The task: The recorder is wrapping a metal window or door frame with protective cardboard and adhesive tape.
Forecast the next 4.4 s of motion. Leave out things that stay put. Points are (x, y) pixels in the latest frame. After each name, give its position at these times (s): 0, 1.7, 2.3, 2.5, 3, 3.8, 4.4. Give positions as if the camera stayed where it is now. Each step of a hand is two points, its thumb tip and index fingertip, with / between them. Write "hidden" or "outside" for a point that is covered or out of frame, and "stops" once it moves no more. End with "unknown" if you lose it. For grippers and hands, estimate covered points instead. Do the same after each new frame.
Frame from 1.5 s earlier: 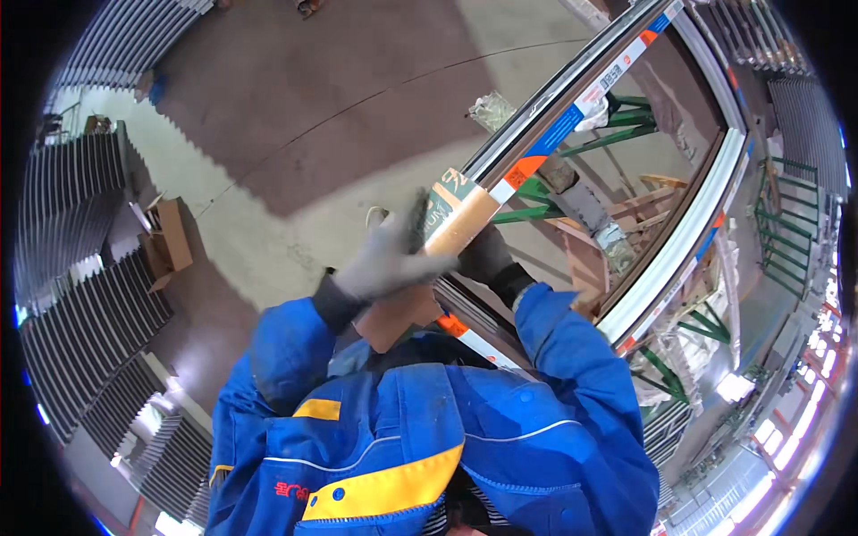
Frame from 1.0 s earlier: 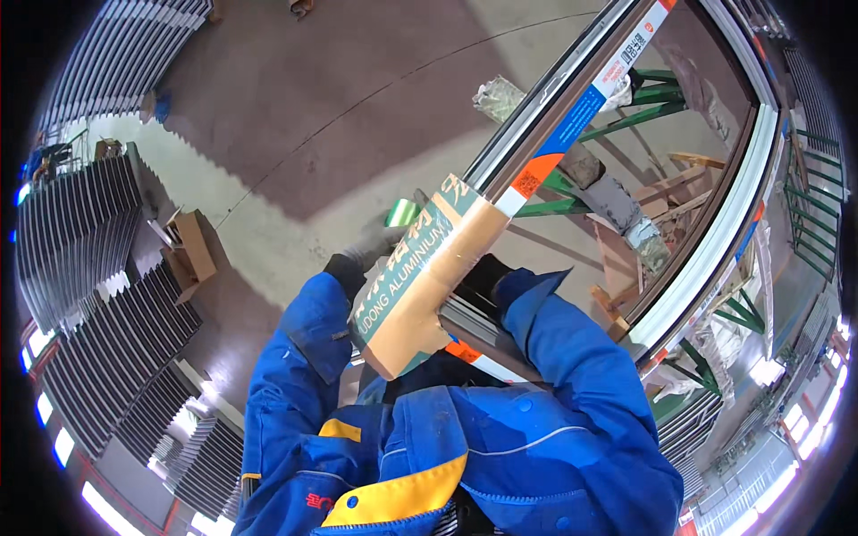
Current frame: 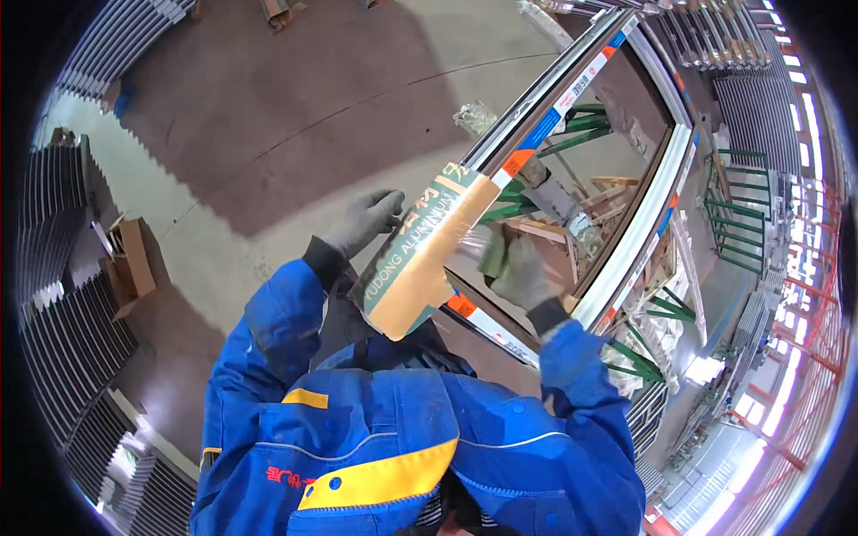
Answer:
green roll of clear wrapping tape: (495, 253) (484, 269) stops
left hand: (398, 196)/(405, 200) (353, 245)/(392, 230) (377, 283)/(362, 276) (401, 281)/(362, 294) (395, 268)/(381, 275) (376, 280)/(391, 283) (388, 309)/(374, 265)
right hand: (495, 270)/(504, 232) (471, 287)/(503, 239) stops

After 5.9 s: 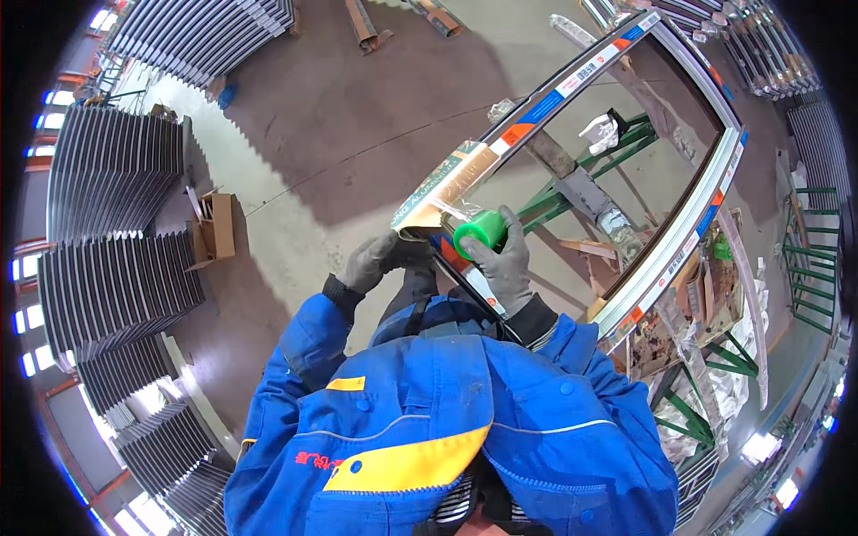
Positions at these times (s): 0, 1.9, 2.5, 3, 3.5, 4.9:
green roll of clear wrapping tape: (480, 233) (455, 233) (451, 216) (447, 210) (406, 232) (520, 218)
printed cardboard corner protector: (441, 193) (430, 200) (430, 200) (431, 189) (467, 183) (438, 201)
left hand: (390, 233)/(422, 241) (391, 277)/(387, 275) (458, 220)/(454, 224) (456, 218)/(463, 216) (398, 230)/(417, 218) (420, 232)/(425, 212)
right hand: (464, 242)/(502, 211) (459, 244)/(456, 211) (465, 249)/(464, 241) (375, 239)/(386, 237) (436, 248)/(434, 237) (524, 234)/(516, 186)

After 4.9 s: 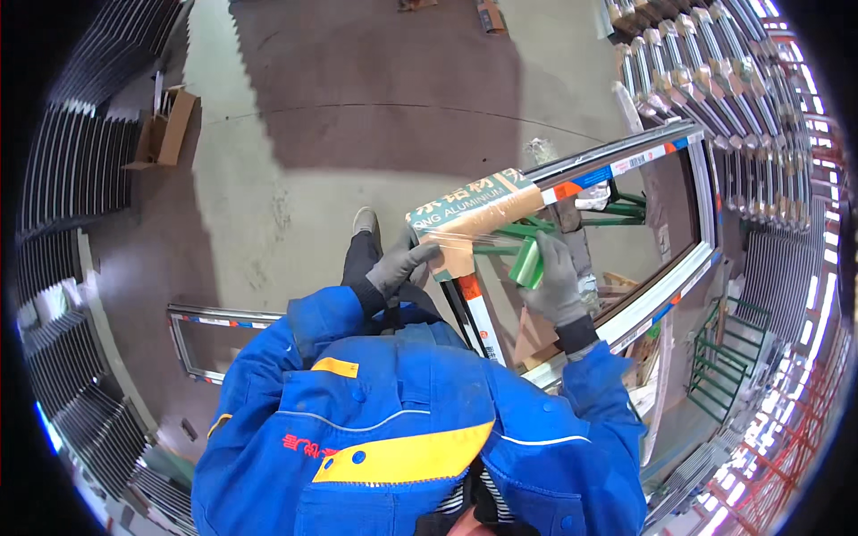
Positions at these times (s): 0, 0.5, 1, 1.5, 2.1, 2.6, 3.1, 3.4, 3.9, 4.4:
green roll of clear wrapping tape: (530, 263) (463, 261) (403, 260) (394, 274) (540, 261) (455, 257) (381, 254) (400, 277) (482, 264) (464, 266)
left hand: (438, 243)/(438, 218) (410, 215)/(435, 223) (413, 217)/(434, 233) (388, 271)/(402, 240) (442, 266)/(447, 260) (396, 247)/(399, 242) (378, 248)/(399, 242) (389, 279)/(421, 257) (434, 276)/(435, 249) (424, 194)/(438, 211)
right hand: (524, 276)/(543, 235) (442, 256)/(444, 229) (452, 259)/(451, 245) (447, 300)/(452, 252) (528, 279)/(554, 231) (430, 256)/(425, 241) (476, 256)/(476, 245) (478, 276)/(483, 243) (483, 287)/(490, 221) (455, 254)/(463, 225)

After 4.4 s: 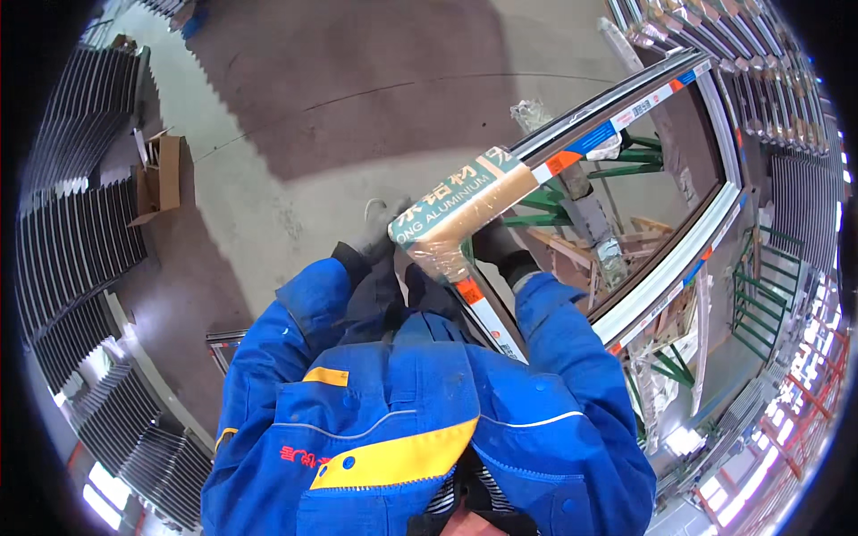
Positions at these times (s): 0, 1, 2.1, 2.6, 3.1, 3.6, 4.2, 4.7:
green roll of clear wrapping tape: (468, 249) (374, 220) (408, 198) (398, 205) (499, 252) (421, 220) (356, 261) (440, 263)
left hand: (401, 195)/(422, 205) (380, 241)/(391, 179) (412, 196)/(421, 198) (405, 217)/(416, 179) (391, 191)/(404, 194) (431, 225)/(438, 221) (345, 255)/(370, 229) (428, 280)/(428, 233)
right hand: (455, 240)/(457, 207) (386, 255)/(380, 185) (468, 233)/(463, 220) (390, 234)/(407, 161) (494, 270)/(508, 229) (453, 233)/(451, 222) (493, 251)/(492, 234) (429, 275)/(431, 236)

